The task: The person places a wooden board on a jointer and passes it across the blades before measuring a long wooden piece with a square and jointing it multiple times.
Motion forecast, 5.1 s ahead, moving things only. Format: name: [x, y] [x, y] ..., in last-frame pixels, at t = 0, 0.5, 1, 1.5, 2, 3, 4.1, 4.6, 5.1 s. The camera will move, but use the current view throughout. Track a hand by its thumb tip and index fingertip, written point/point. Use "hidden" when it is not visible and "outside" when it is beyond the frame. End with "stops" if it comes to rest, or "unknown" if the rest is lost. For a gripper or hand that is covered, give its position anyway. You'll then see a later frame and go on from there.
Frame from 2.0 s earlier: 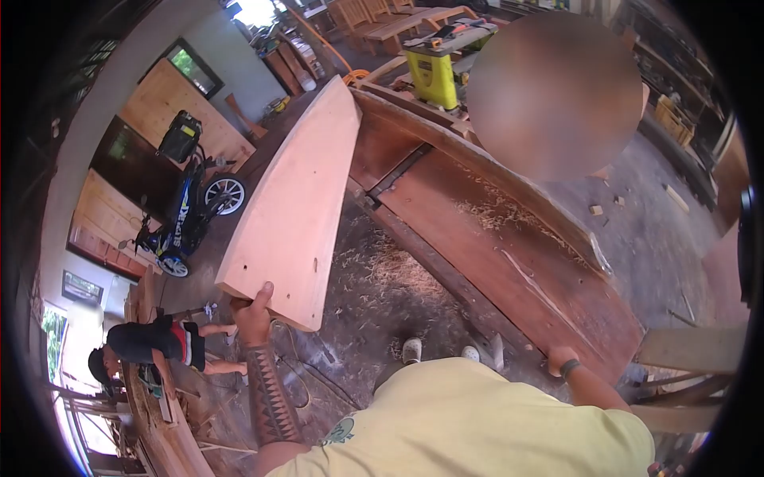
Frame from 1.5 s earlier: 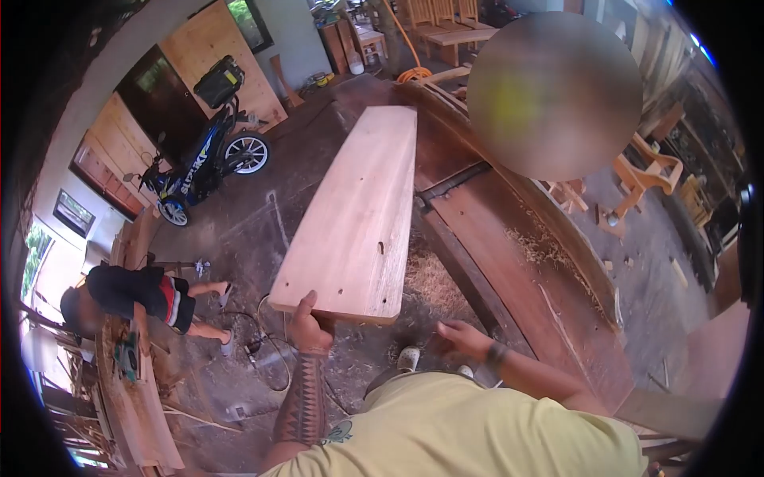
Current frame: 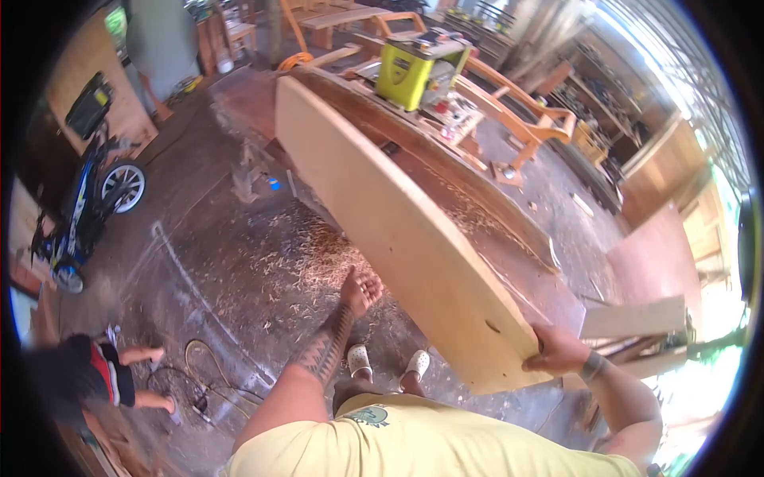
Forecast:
pale tapered wooden board: [400, 238] [437, 322] [552, 374] [572, 334] [573, 308] [593, 314] [585, 305] [582, 300] [580, 295]
left hand: [351, 266]/[372, 275] [396, 275]/[413, 276] [505, 336]/[518, 332] [521, 304]/[526, 300] [563, 297]/[552, 294] [602, 324]/[590, 323] [588, 309]/[576, 308] [588, 303]/[574, 304] [585, 297]/[576, 303]
right hand: [525, 369]/[520, 334] [555, 451]/[558, 435] [623, 454]/[627, 443] [639, 406]/[640, 392] [616, 364]/[617, 354] [618, 358]/[616, 340] [611, 348]/[611, 327] [608, 344]/[607, 323] [605, 339]/[603, 318]

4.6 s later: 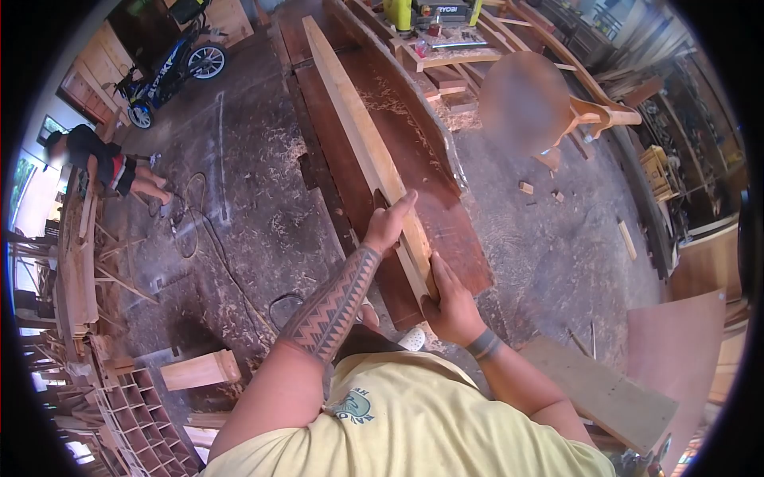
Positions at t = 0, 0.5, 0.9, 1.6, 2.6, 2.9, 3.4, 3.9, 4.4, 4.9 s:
pale tapered wooden board: [370, 157] [367, 147] [363, 142] [357, 130] [347, 112] [344, 106] [341, 99] [336, 85] [330, 72] [334, 75]
left hand: [409, 192]/[413, 204] [403, 176]/[409, 196] [401, 169]/[407, 193] [395, 158]/[397, 171] [383, 135]/[390, 157] [380, 128]/[388, 149] [375, 119]/[379, 132] [366, 101]/[372, 118] [359, 87]/[363, 101] [355, 85]/[358, 100]
right hand: [429, 301]/[438, 253] [423, 282]/[430, 236] [420, 275]/[427, 229] [413, 257]/[420, 212] [402, 230]/[407, 186] [400, 221]/[403, 177] [392, 201]/[395, 160] [380, 180]/[385, 142] [368, 157]/[374, 124] [359, 139]/[366, 111]

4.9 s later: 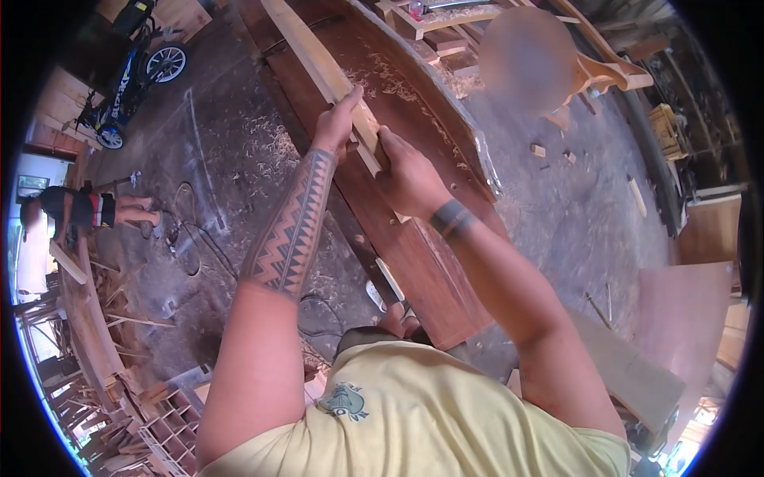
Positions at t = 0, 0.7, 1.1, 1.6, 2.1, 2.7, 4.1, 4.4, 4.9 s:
pale tapered wooden board: [327, 78] [320, 76] [308, 62] [298, 49] [293, 37] [283, 27] [266, 12] stops
left hand: [359, 88]/[363, 103] [359, 102]/[369, 116] [351, 83]/[360, 98] [339, 70]/[349, 82] [328, 57]/[342, 71] [314, 41]/[326, 55] [323, 115]/[307, 87] stops
right hand: [381, 172]/[383, 128] [361, 154]/[364, 118] [351, 129]/[352, 100] [336, 109]/[338, 84] [328, 92]/[328, 69] [312, 73]/[316, 57] [292, 40]/[294, 23] [288, 35]/[291, 22] [282, 32]/[288, 19]

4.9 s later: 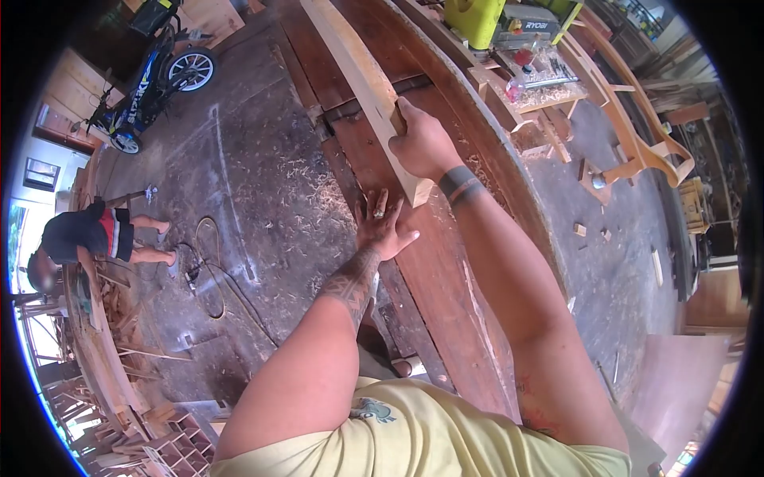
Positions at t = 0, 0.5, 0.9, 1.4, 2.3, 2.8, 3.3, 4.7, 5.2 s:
pale tapered wooden board: [363, 81] [354, 66] [347, 60] [341, 52] [331, 44] [328, 37] [325, 29] [272, 43] [252, 134]
right hand: [394, 139]/[399, 110] [385, 121]/[389, 96] [375, 106]/[379, 75] [364, 87]/[371, 59] [347, 56]/[349, 45] [340, 45]/[343, 35] [334, 36]/[337, 27] [317, 77]/[318, 69] [328, 247]/[322, 230]

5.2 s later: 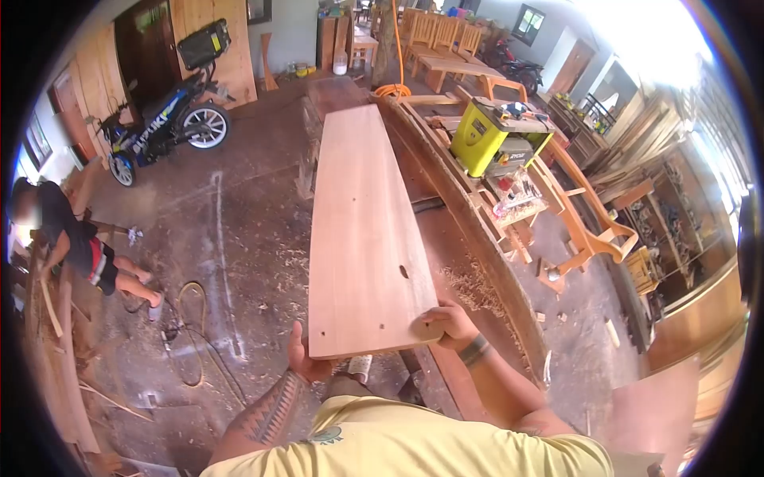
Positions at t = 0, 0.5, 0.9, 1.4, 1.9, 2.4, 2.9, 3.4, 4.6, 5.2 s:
pale tapered wooden board: [364, 227] [395, 248] [403, 243] [405, 243] [408, 239] [394, 267] [330, 262] [294, 221] [305, 192] [306, 192]
try square with yellow handle: hidden hidden hidden hidden hidden hidden [481, 449] [488, 441] [346, 114] [344, 115]
left hand: [289, 318]/[335, 316] [330, 297]/[386, 305] [331, 271]/[394, 292] [325, 264]/[393, 290] [323, 256]/[394, 285] [337, 320]/[360, 311] [233, 323]/[245, 310] [218, 326]/[219, 310] [208, 324]/[203, 311] [209, 326]/[204, 307]
right hand: [424, 314]/[415, 304] [538, 255]/[505, 263] [549, 237]/[505, 237] [552, 232]/[502, 235] [553, 227]/[503, 233] [490, 302]/[471, 300] [484, 422]/[494, 412] [485, 443]/[486, 438] [356, 127]/[362, 125] [356, 130]/[363, 127]

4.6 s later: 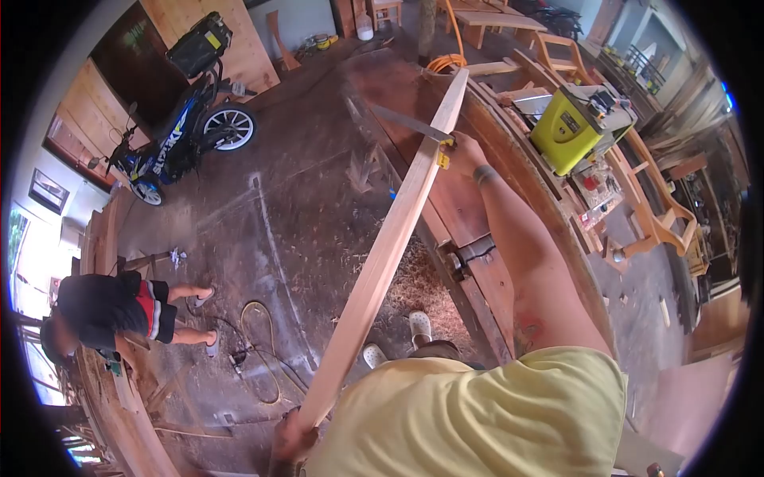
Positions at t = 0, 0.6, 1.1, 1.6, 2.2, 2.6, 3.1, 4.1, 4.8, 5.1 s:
pale tapered wooden board: [390, 244] [391, 243] [395, 240] [385, 266] [428, 321] [431, 325] [428, 327] [444, 364] [476, 356] [495, 379]
try square with yellow handle: [432, 135] [429, 133] [476, 141] [625, 456] hidden hidden hidden [548, 470] [548, 470] hidden
left hand: [317, 428]/[305, 413] [317, 429]/[306, 412] [312, 423]/[305, 408] [304, 413]/[303, 398] [337, 428]/[337, 411] [346, 430]/[344, 412] [352, 429]/[351, 413] [385, 462]/[394, 444] [442, 413]/[451, 426] [434, 312]/[449, 319]
right hand: [442, 146]/[448, 139] [440, 147]/[447, 139] [483, 156]/[488, 150] [614, 454]/[618, 454] [551, 474]/[551, 469] [550, 461]/[552, 456] [545, 456]/[548, 448] [474, 429]/[466, 419] [522, 456]/[537, 428] outside

